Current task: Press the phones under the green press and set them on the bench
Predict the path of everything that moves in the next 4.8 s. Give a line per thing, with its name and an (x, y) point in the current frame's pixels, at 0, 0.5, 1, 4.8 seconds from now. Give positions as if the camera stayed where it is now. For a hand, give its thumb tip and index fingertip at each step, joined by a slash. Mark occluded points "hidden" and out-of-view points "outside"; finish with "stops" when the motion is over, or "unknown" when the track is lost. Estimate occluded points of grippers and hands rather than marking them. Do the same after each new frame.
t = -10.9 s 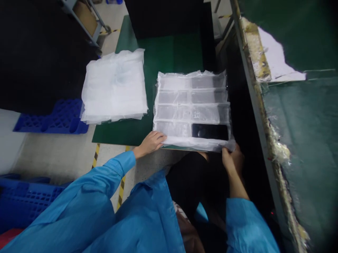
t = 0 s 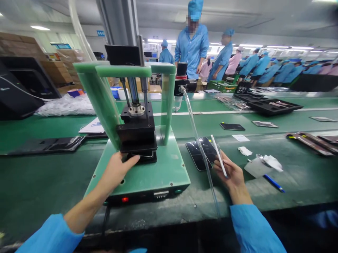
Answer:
black phone with yellow tab: (140, 155) (106, 216) outside (233, 145)
black phone with silver edge: (219, 156) (206, 202) (144, 141) hidden
left hand: (145, 156)/(143, 149) (87, 233)/(98, 206) outside (58, 209)/(63, 206)
right hand: (221, 161)/(218, 153) (210, 199)/(191, 173) (146, 144)/(148, 143) (227, 137)/(230, 143)

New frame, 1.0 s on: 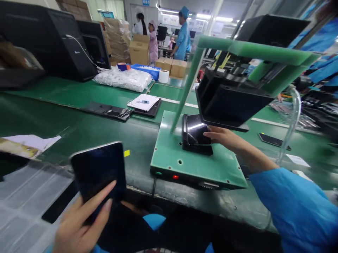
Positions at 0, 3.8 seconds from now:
black phone with yellow tab: (100, 179) (297, 164)
left hand: (106, 203)/(110, 183) (128, 165)/(128, 164)
right hand: (203, 134)/(200, 133) (293, 153)/(292, 161)

